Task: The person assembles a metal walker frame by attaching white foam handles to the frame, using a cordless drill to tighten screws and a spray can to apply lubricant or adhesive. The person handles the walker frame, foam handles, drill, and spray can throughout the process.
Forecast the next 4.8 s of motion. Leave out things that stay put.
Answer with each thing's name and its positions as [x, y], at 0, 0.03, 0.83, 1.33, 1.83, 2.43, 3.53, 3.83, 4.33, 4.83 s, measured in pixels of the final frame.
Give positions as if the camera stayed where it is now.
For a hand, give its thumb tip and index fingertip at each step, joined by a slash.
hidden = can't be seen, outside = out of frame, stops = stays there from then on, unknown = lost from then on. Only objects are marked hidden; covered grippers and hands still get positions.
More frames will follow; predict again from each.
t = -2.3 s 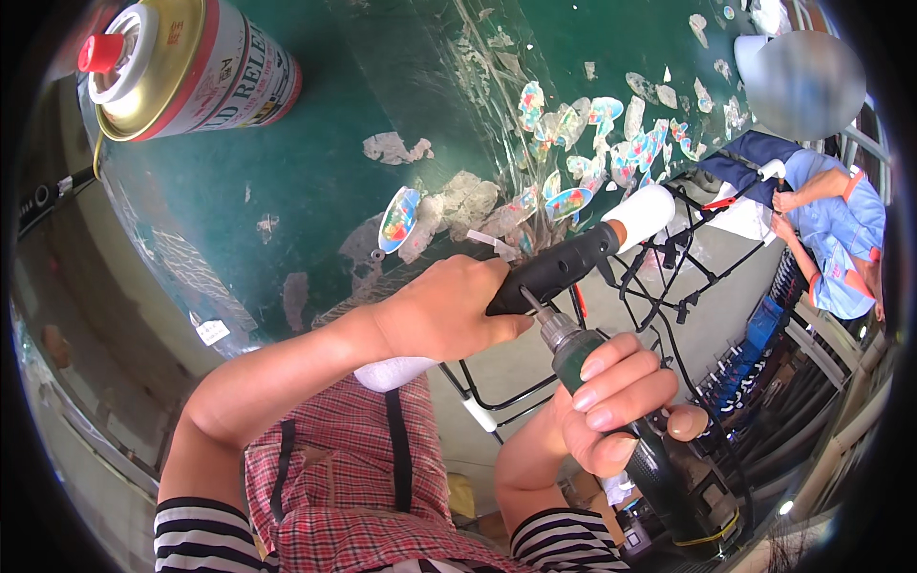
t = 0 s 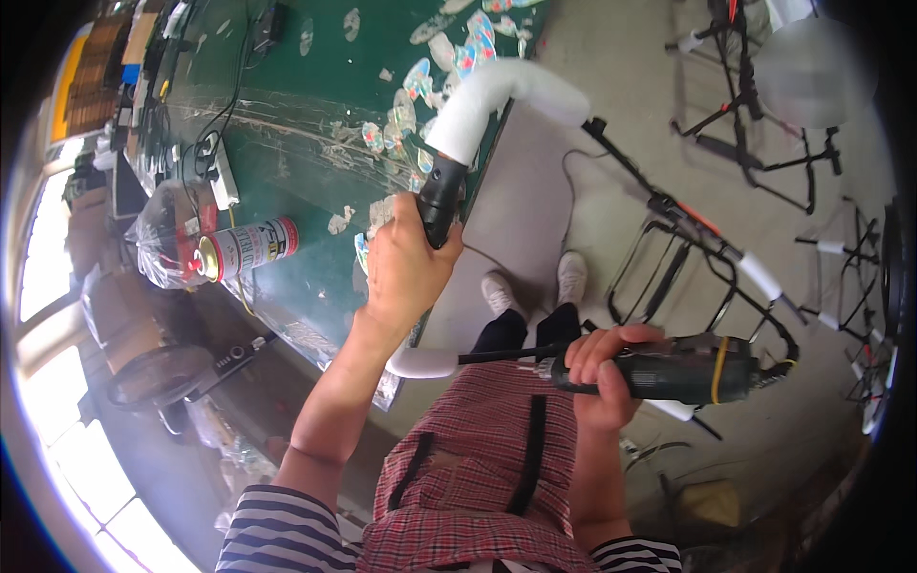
black metal walker frame with white foam handle: [602, 265] [602, 261] [736, 397] [741, 412] [677, 400] [748, 489] [781, 549] [756, 461] [750, 460] [757, 467]
dark green electric drill: [652, 370] [654, 371] [621, 244] hidden [398, 36] [360, 75] stops
left hand: [453, 229]/[421, 218] [453, 231]/[421, 219] [666, 503]/[668, 417] [655, 478]/[641, 403] [679, 477]/[665, 402] [725, 524]/[740, 463] outside/[750, 572] [672, 491]/[686, 482] [620, 492]/[642, 489] [503, 397]/[504, 384]
right hand: [601, 369]/[629, 325] [600, 371]/[628, 325] [582, 273]/[583, 253] [868, 255]/[871, 235] [378, 50]/[411, 42] unknown

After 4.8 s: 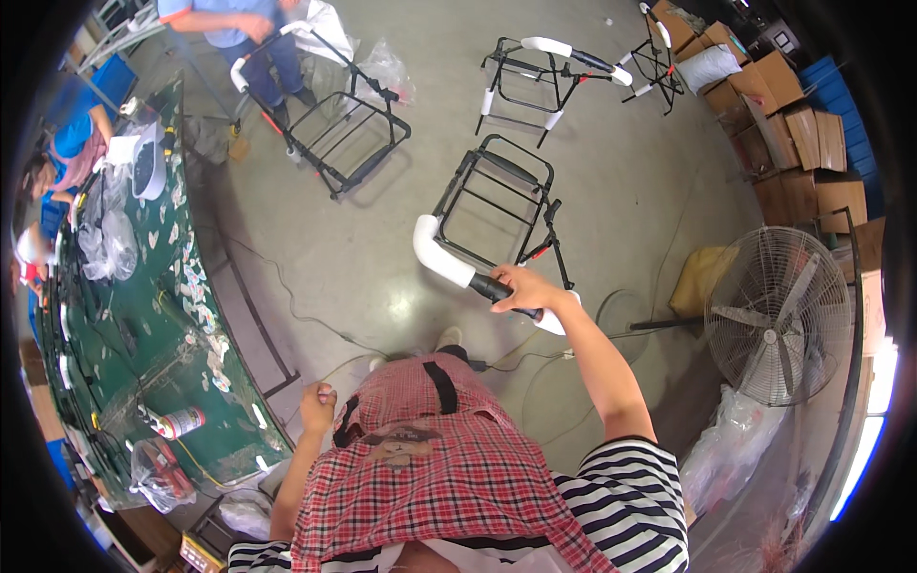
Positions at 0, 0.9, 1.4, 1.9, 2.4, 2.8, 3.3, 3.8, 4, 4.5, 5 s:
spray can with red nozzle: [179, 423] [179, 423] [179, 423] [179, 423] [179, 423] [185, 413] [249, 391] [389, 359] [402, 360] [381, 433] [478, 400]
left hand: [333, 394]/[326, 388] [351, 392]/[344, 388] [346, 398]/[341, 396] [352, 397]/[348, 394] [240, 422]/[223, 428] [180, 399]/[172, 414] [255, 384]/[223, 377] [394, 363]/[354, 340] [403, 362]/[365, 335] [392, 426]/[348, 410] [479, 396]/[447, 346]
right hand: [498, 310]/[498, 282] [492, 307]/[499, 278] [486, 309]/[484, 294] [495, 299]/[503, 280] [502, 297]/[506, 283] [516, 304]/[530, 266] [489, 298]/[497, 283] [480, 305]/[476, 298] [472, 319]/[477, 314] [492, 322]/[511, 281] [485, 427]/[477, 397]

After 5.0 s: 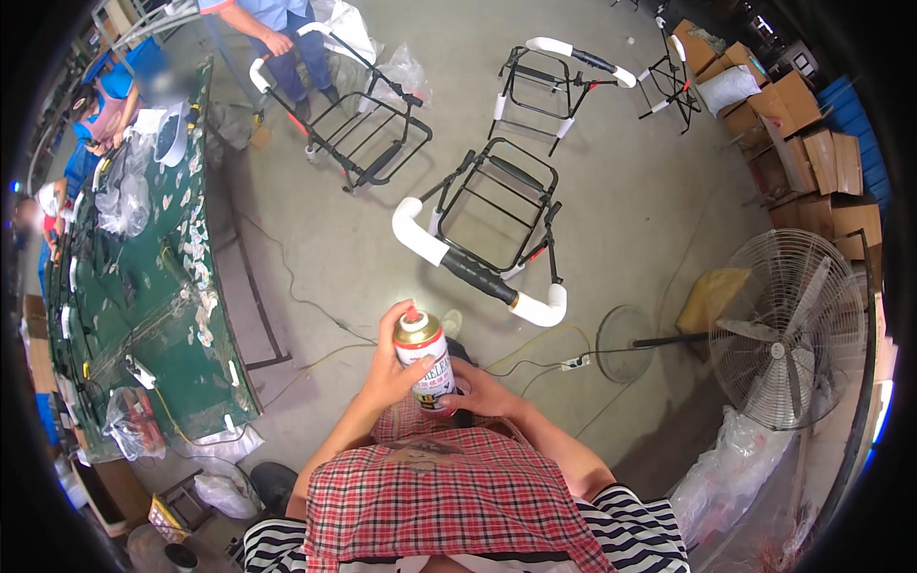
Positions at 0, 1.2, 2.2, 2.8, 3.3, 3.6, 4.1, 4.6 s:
spray can with red nozzle: [426, 360] [423, 393] [488, 320] [489, 317] [488, 319] [475, 318] [458, 297] [453, 299]
left hand: [432, 361]/[405, 305] [435, 389]/[405, 335] [499, 325]/[485, 301] [502, 320]/[485, 297] [501, 322]/[483, 299] [487, 322]/[467, 299] [470, 303]/[452, 276] [467, 306]/[448, 279]
right hand: [440, 401]/[436, 370] [420, 437]/[423, 398] [525, 438]/[522, 430] [523, 443]/[520, 436] [521, 442]/[518, 435] [519, 440]/[517, 433] [514, 437]/[511, 430] [506, 434]/[504, 427]

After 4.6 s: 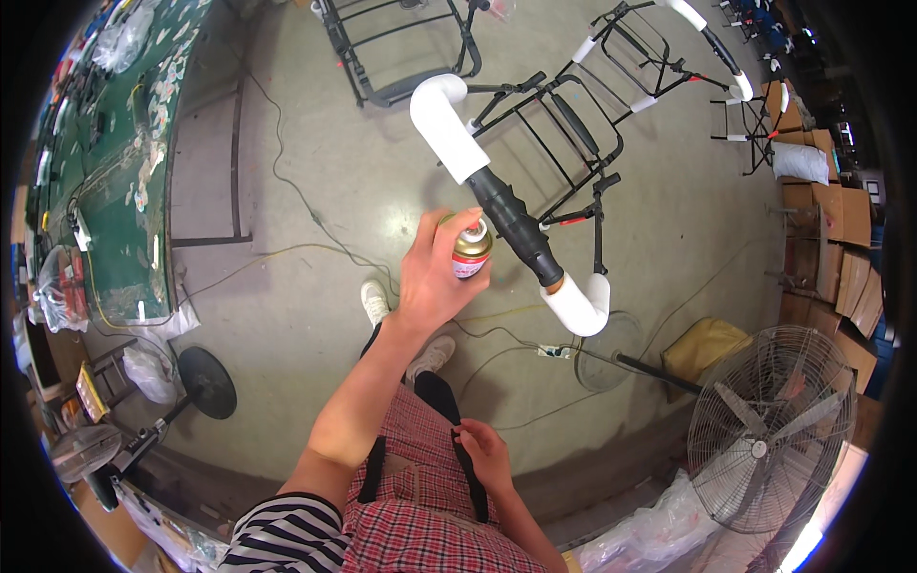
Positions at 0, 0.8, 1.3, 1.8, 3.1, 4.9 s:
black metal walker frame with white foam handle: [526, 180] [526, 180] [534, 162] [545, 167] [511, 143] [528, 164]
spray can with red nozzle: [468, 246] [361, 344] [247, 360] [245, 373] [119, 265] [108, 258]
left hand: [481, 260]/[471, 213] [379, 355]/[357, 314] [264, 361]/[219, 322] [261, 374]/[207, 337] [116, 280]/[91, 296] [117, 278]/[98, 305]
right hand: [462, 435]/[462, 424] [498, 245]/[542, 194] [491, 246]/[504, 230] [491, 232]/[499, 216] [492, 256]/[500, 246] [473, 284]/[479, 267]

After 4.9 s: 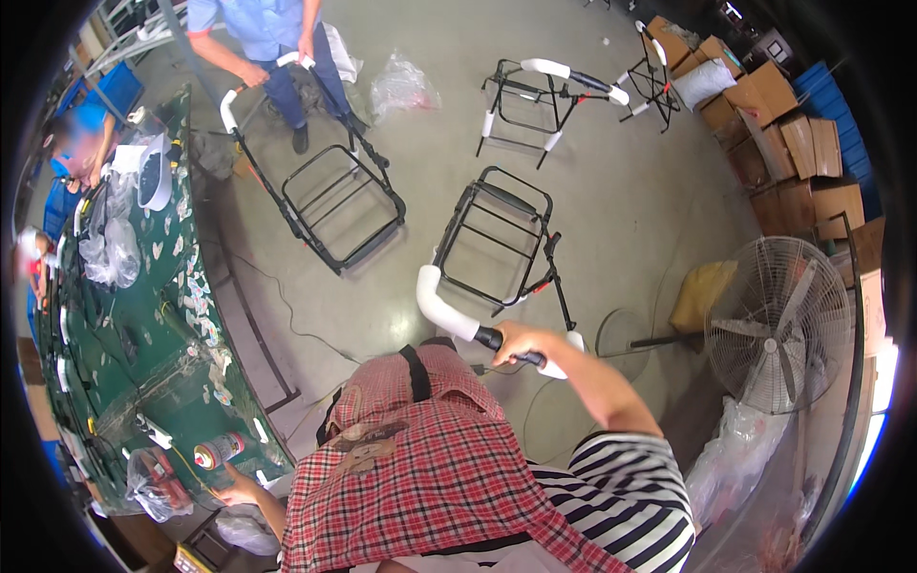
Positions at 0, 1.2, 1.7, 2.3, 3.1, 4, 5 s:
black metal walker frame with white foam handle: [496, 272] [504, 269] [495, 271] [500, 262] [510, 264] [513, 294] [521, 294]
left hand: [221, 461]/[209, 487] [298, 347]/[274, 330] [283, 370]/[266, 355] [345, 325]/[339, 305] [384, 342]/[383, 323] [400, 405]/[403, 386] [496, 356]/[504, 345]
right hand: [498, 360]/[497, 348] [490, 359]/[499, 334] [489, 370]/[497, 363] [482, 371]/[484, 359] [506, 384]/[502, 380] [512, 370]/[524, 337] [488, 463]/[497, 454]

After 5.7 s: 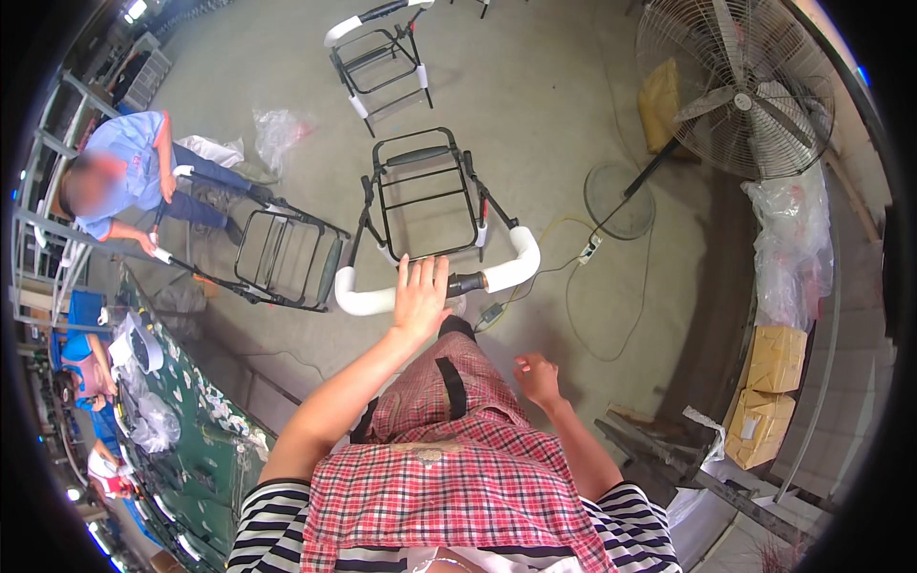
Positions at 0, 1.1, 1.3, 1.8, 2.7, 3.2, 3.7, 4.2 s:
black metal walker frame with white foam handle: [430, 222] [411, 227] [407, 228] [400, 239] [398, 239] [396, 237] [405, 259] [428, 298]
left hand: [446, 309]/[440, 261] [394, 369]/[369, 341] [379, 390]/[356, 371] [369, 405]/[351, 396] [372, 417]/[354, 408] [385, 329]/[364, 292] [385, 323]/[384, 309] [390, 345]/[390, 312]
right hand: [515, 371]/[517, 362] [459, 319]/[454, 290] [446, 307]/[440, 287] [451, 298]/[438, 273] [455, 298]/[450, 289] [456, 312]/[451, 294] [447, 326]/[456, 320] [442, 318]/[448, 328]

